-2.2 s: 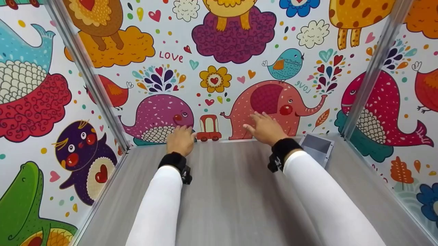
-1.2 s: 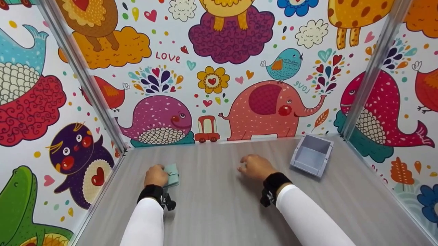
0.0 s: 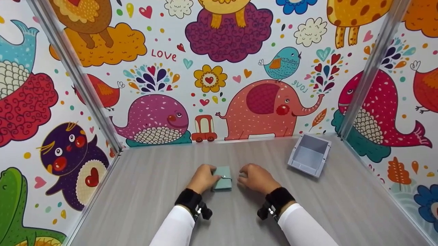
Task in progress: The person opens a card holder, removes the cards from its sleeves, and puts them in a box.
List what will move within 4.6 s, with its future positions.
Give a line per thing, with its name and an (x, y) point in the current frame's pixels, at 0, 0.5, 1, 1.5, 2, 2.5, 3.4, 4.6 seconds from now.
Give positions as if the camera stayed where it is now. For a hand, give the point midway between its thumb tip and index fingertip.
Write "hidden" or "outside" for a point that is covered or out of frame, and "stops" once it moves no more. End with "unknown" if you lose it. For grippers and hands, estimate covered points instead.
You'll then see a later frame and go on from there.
mint green card holder: (222, 178) (237, 184) stops
left hand: (218, 175) (233, 186) (236, 188) stops

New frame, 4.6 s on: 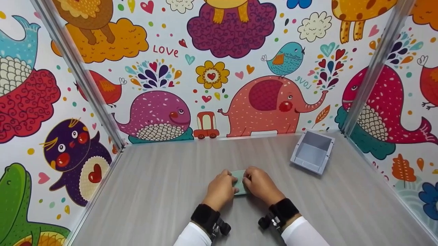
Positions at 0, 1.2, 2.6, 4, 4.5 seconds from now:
left hand: (237, 187) (238, 184) (226, 179) (229, 186) (229, 186)
right hand: (244, 183) (249, 180) (248, 175) (265, 182) (249, 174)

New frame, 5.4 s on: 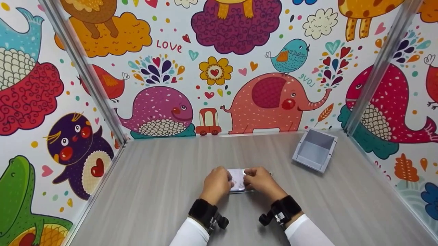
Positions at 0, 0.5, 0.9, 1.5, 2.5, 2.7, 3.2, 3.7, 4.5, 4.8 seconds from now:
pale pink printed card: (236, 179) (238, 179) (240, 179) (242, 177) (298, 148) (308, 149) (305, 154) (307, 156) (310, 158) (310, 158)
right hand: (244, 179) (243, 181) (246, 180) (248, 178) (303, 151) (311, 153) (310, 159) (307, 162) (279, 162) (267, 165)

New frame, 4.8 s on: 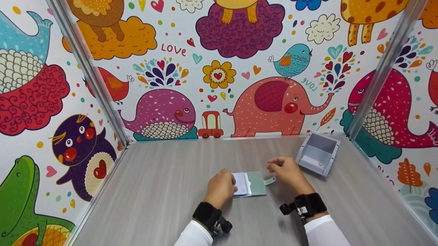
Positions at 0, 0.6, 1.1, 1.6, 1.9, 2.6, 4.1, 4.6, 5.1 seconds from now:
right hand: (269, 168) (254, 180) (253, 185) (254, 185) (254, 185) (245, 190) (258, 180) (258, 179) (248, 180)

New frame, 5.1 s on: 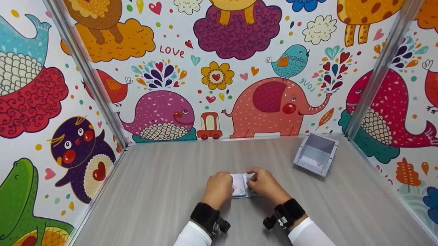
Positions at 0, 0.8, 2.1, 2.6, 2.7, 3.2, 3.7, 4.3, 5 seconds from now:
pale pink printed card: (237, 184) (237, 184) (241, 183) (242, 182) (243, 182) (252, 179) (270, 167) (296, 152) (307, 159)
right hand: (247, 181) (248, 183) (247, 184) (247, 183) (246, 182) (256, 180) (274, 168) (300, 154) (313, 160)

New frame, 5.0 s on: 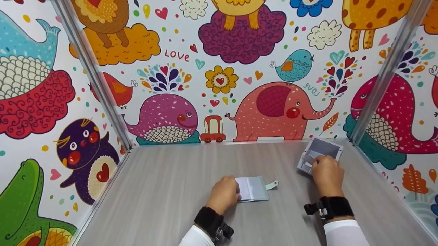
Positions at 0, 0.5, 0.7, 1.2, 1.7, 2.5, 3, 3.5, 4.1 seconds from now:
right hand: (317, 165) (316, 170) (315, 172) (312, 171) (285, 171) (257, 191) (257, 192) (256, 191) (251, 196)

